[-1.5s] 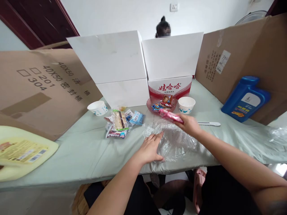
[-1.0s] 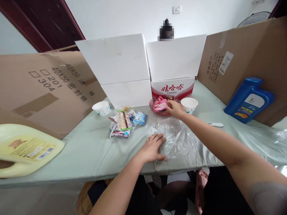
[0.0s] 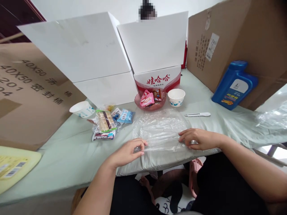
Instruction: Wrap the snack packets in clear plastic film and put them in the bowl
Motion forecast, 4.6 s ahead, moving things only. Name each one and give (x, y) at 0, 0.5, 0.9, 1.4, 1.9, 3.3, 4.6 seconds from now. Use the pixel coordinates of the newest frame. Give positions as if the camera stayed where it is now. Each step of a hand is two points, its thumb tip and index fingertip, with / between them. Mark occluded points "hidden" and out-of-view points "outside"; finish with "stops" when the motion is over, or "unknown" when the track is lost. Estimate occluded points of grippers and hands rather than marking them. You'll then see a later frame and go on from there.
clear plastic film sheet: (161, 133) (162, 140) (160, 140) (167, 140) (159, 137) (163, 133) (182, 140)
left hand: (143, 154)/(142, 155) (143, 136)/(138, 129) (141, 135)/(142, 129) (156, 155)/(158, 139) (147, 147)/(144, 133) (162, 148)/(159, 131) (174, 168)/(176, 139)
right hand: (190, 148)/(187, 151) (182, 127)/(180, 128) (180, 129)/(180, 129) (187, 120)/(186, 119) (179, 152)/(170, 136) (175, 151)/(167, 133) (173, 128)/(174, 125)

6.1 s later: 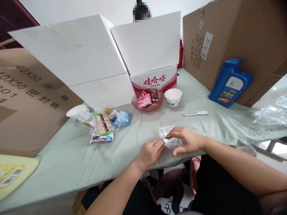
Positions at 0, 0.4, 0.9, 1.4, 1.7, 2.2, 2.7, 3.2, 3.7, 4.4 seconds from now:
clear plastic film sheet: (170, 137) (167, 139) (169, 136) (165, 135) (172, 112) hidden hidden hidden hidden hidden
blue snack packet: (124, 118) (124, 118) (124, 118) (124, 118) (124, 118) (124, 118) (124, 118) (133, 124) (160, 132) (163, 132)
clear plastic film sheet: (124, 118) (124, 118) (124, 118) (124, 118) (124, 118) (124, 118) (124, 118) (133, 124) (160, 129) (163, 132)
left hand: (163, 146)/(165, 145) (163, 143)/(162, 133) (163, 143)/(167, 139) (162, 142)/(165, 141) (162, 144)/(165, 143) (163, 145)/(165, 142) (164, 145)/(165, 141) (164, 145)/(164, 142) (161, 143)/(163, 135) (160, 138)/(156, 126)
right hand: (171, 151)/(166, 140) (171, 135)/(170, 137) (171, 131)/(172, 129) (169, 140)/(163, 139) (176, 113)/(170, 115) (164, 105)/(170, 100) (128, 118)/(118, 114) (137, 127)/(131, 121) (170, 136)/(162, 135) (172, 129)/(166, 126)

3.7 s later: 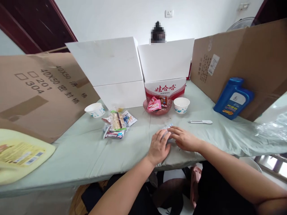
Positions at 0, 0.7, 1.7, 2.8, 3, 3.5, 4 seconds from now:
clear plastic film sheet: (168, 131) (170, 135) (174, 134) (168, 129) (167, 129) (167, 129) (166, 136)
left hand: (169, 143)/(171, 136) (167, 140)/(164, 128) (167, 137)/(166, 134) (159, 133)/(161, 129) (156, 132)/(158, 128) (158, 136)/(162, 135) (163, 157)/(164, 161)
right hand: (177, 139)/(169, 137) (180, 132)/(174, 129) (184, 126)/(181, 126) (179, 133)/(175, 131) (178, 132)/(177, 125) (181, 132)/(178, 127) (180, 136)/(182, 134)

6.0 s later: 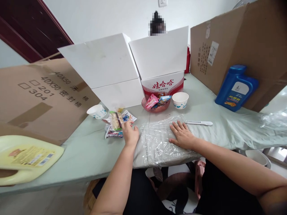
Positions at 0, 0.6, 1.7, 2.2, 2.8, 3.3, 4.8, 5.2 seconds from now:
clear plastic film sheet: (157, 142) (164, 142) (168, 140) (170, 138) (175, 136) (167, 136) (167, 135) (176, 142)
left hand: (137, 126)/(136, 123) (155, 137)/(152, 134) (149, 136)/(149, 135) (149, 133)/(148, 128) (168, 147)/(169, 135) (162, 142)/(161, 131) (148, 131)/(147, 130) (178, 157)/(180, 143)
right hand: (168, 140)/(169, 126) (176, 138)/(175, 129) (188, 135)/(189, 134) (191, 128)/(189, 128) (192, 123)/(191, 122) (177, 160)/(170, 137) (187, 132)/(188, 131) (192, 149)/(184, 145)

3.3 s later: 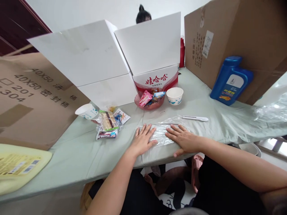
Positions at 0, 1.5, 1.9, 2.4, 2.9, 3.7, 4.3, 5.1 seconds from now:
clear plastic film sheet: (161, 134) (162, 133) (171, 140) (174, 134) (172, 134) (170, 133) (170, 134) (169, 136)
left hand: (156, 140)/(156, 128) (141, 130)/(141, 129) (173, 155)/(174, 141) (174, 163)/(176, 148) (169, 147)/(173, 138) (168, 145)/(171, 145) (167, 148)/(167, 130) (157, 137)/(158, 135)
right hand: (172, 158)/(165, 135) (182, 129)/(183, 128) (187, 147)/(178, 144) (176, 116)/(171, 123) (172, 121)/(171, 123) (172, 144)/(166, 135) (173, 132)/(169, 127) (172, 140)/(165, 138)

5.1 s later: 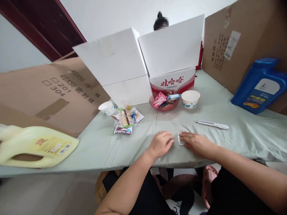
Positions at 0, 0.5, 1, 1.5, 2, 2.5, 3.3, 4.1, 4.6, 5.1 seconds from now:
clear plastic film sheet: (182, 139) (181, 138) (189, 97) hidden hidden hidden hidden hidden hidden hidden
green-edged cracker packets: (125, 118) (132, 115) (145, 124) (148, 128) (176, 135) (182, 137) (180, 136) (183, 135) (183, 136) (185, 141)
clear plastic film sheet: (125, 118) (132, 115) (145, 124) (148, 128) (176, 135) (182, 137) (173, 136) (174, 131) (172, 130) (169, 135)
white utility knife: (212, 124) (212, 124) (212, 124) (208, 123) (198, 120) (208, 130) (215, 127) stops
wrapped dark red snack packet: (117, 118) (121, 116) (139, 119) (147, 122) stops
left hand: (170, 139)/(171, 137) (132, 124)/(130, 118) (143, 130)/(140, 122) (148, 131)/(147, 131) (168, 140)/(169, 134) (175, 142)/(174, 134) (150, 136)/(153, 131) (148, 124)/(145, 121) (171, 158)/(170, 158) (174, 153)/(173, 158)
right hand: (185, 144)/(177, 141) (184, 140)/(180, 141) (187, 98)/(187, 93) (205, 124)/(206, 119) (198, 122)/(193, 119) (206, 129)/(200, 130) (198, 129)/(193, 128) (199, 120)/(192, 119) (199, 142)/(194, 141) (184, 148)/(180, 129)

